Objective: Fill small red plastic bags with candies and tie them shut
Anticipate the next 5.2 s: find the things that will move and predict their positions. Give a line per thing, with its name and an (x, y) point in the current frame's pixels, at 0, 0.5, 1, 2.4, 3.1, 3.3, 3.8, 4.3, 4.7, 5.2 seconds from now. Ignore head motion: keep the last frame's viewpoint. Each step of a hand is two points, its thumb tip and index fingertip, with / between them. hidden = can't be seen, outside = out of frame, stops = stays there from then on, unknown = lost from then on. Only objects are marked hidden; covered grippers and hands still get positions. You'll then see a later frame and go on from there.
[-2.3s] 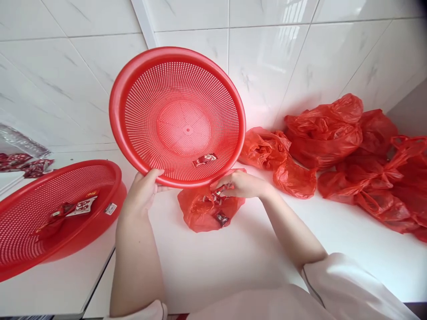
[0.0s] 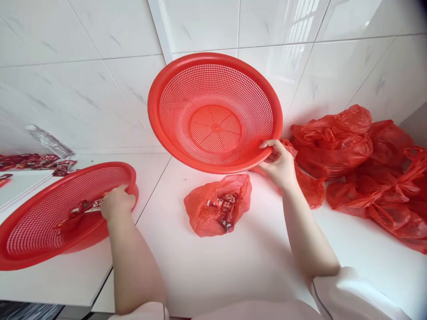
red plastic colander basket: (215, 113) (183, 112) (27, 260) (67, 212) stops
red plastic colander basket: (68, 215) hidden hidden (184, 162) stops
small red plastic bag: (218, 204) (218, 204) (218, 204) (225, 202) (206, 197) (202, 198) (229, 207) (219, 210) (209, 209) (224, 203)
right hand: (253, 160)/(262, 150) (245, 169)/(255, 155) (137, 232)/(140, 213) (249, 188)/(248, 187) (262, 169)/(262, 162) (254, 167)/(253, 166) (222, 205)/(222, 204) (231, 184)/(221, 177) (239, 186)/(239, 186) (221, 178)/(209, 174)

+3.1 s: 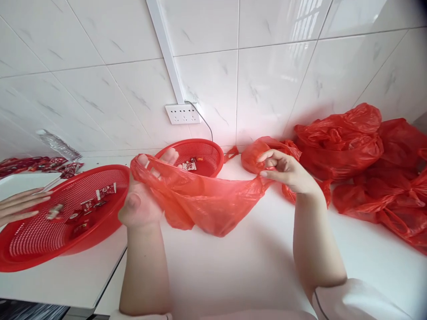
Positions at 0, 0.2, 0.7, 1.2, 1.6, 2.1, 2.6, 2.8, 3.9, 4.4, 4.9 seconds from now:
small red plastic bag: (204, 203) (200, 204) (228, 212) (218, 215) (208, 214) (223, 208) (213, 211) (211, 206) (227, 193) (215, 224) (288, 176)
left hand: (139, 194)/(146, 163) (146, 199)/(151, 160) (233, 211)/(229, 189) (219, 185)/(233, 198) (200, 171)/(215, 169) (215, 186)/(222, 195) (195, 176)/(211, 163) (192, 175)/(210, 164) (187, 175)/(194, 181) (197, 179)/(198, 176) (200, 180)/(198, 177)
right hand: (263, 172)/(264, 165) (255, 170)/(254, 169) (221, 211)/(220, 211) (230, 189)/(220, 182) (238, 190)/(238, 191) (221, 182)/(208, 178) (225, 177)/(227, 182) (229, 177)/(235, 186) (269, 150)/(266, 149) (211, 234)/(207, 213) (309, 170)/(306, 172)

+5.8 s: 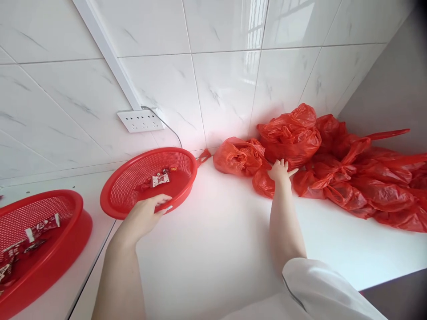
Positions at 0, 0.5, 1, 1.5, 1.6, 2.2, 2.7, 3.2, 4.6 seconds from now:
small red plastic bag: (266, 181) (263, 168) (210, 184) (216, 208) (214, 209) (203, 228) (210, 216) (212, 215) (209, 221)
left hand: (166, 207)/(172, 199) (170, 205)/(177, 195) (194, 199)/(197, 190) (192, 200)/(192, 198) (194, 201)/(195, 203) (192, 241)/(202, 237) (197, 249)/(194, 230) (187, 253)/(192, 252) (191, 245)/(185, 242)
right hand: (269, 169)/(274, 160) (277, 146)/(277, 150) (226, 178)/(230, 179) (247, 170)/(246, 172) (244, 174)/(243, 176) (230, 224)/(228, 230) (233, 240)/(222, 244) (245, 215)/(238, 212) (240, 218)/(235, 214)

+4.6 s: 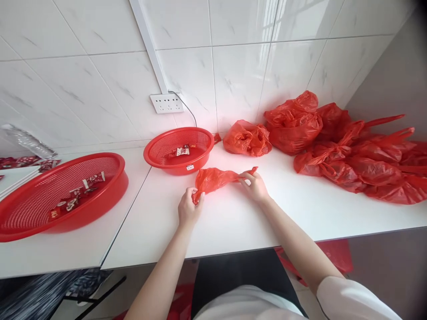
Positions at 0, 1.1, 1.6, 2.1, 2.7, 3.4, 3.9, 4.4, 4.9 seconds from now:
red plastic colander basket: (179, 149) (179, 149) (179, 149) (179, 149) (179, 149) (182, 144) (209, 136) (210, 128) (205, 126)
small red plastic bag: (217, 180) (230, 188) (222, 190) (229, 192) (225, 189) (220, 187) stops
dark red wrapped candy: hidden hidden hidden hidden hidden (190, 133) (229, 168) (226, 182) (228, 187)
left hand: (202, 195)/(198, 194) (201, 201)/(205, 207) (219, 204)/(231, 198) (212, 199)/(215, 183) (210, 200)/(211, 188) (187, 173)/(185, 172) (206, 178)/(207, 175) stops
right hand: (241, 181)/(238, 179) (225, 200)/(217, 200) unknown

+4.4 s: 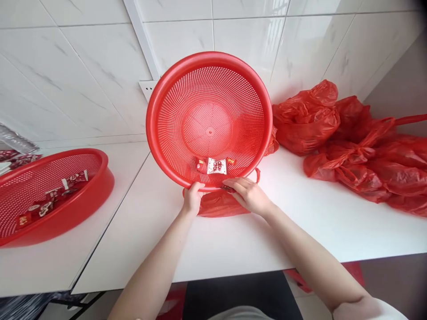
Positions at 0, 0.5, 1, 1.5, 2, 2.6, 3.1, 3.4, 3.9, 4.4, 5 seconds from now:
red plastic colander basket: (209, 122) (203, 119) (223, 121) (197, 129) (198, 123) (238, 133) (205, 126) (203, 121) (246, 121) (197, 120) (235, 99)
white candy packet with red print: (217, 165) (217, 165) (225, 182) (225, 192) (233, 199) stops
red and gold candy packet: (201, 164) (201, 164) (201, 164) (201, 164) (201, 164) (226, 185) (222, 211) stops
small gold and red candy: (231, 161) (231, 161) (231, 161) (231, 161) (231, 161) (231, 161) (231, 161) (231, 161) (227, 175) hidden hidden
left hand: (204, 183)/(203, 178) (201, 182)/(201, 177) (213, 187)/(210, 179) (197, 180)/(201, 175) (198, 181)/(200, 175) (212, 189)/(212, 186) (198, 181)/(199, 179) (197, 181)/(199, 180) (214, 189)/(211, 189) (190, 179)/(187, 179) (169, 180)/(154, 163)
right hand: (233, 191)/(222, 184) (241, 185)/(228, 182) (229, 195)/(225, 177) (232, 194)/(223, 189) (234, 190)/(227, 182) (230, 194)/(227, 181) (237, 187)/(225, 185) (237, 187)/(225, 183) (224, 188)/(225, 169) (226, 196)/(220, 189) (254, 179)/(258, 171)

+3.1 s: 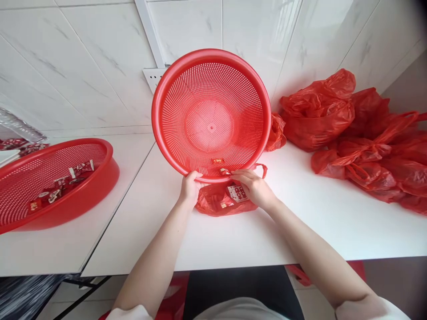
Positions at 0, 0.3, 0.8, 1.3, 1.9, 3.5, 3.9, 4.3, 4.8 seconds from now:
red plastic colander basket: (55, 185) (55, 185) (55, 185) (55, 185) (55, 185) hidden (188, 140) stops
red plastic colander basket: (211, 116) (209, 110) (256, 110) (203, 109) (245, 85) outside (14, 211) (15, 202) (15, 202)
small gold and red candy: (218, 161) (218, 161) (232, 168) hidden hidden hidden hidden hidden hidden
left hand: (202, 174)/(203, 172) (201, 173)/(203, 172) (219, 182)/(216, 182) (195, 171)/(191, 171) (173, 171)/(158, 154) unknown
right hand: (242, 181)/(229, 178) (242, 181)/(230, 176) (229, 182)/(230, 162) (230, 189)/(224, 182) (260, 173)/(265, 165) (92, 241)/(94, 217) (78, 220)/(95, 191) (102, 234)/(103, 201) (254, 164)/(256, 152)

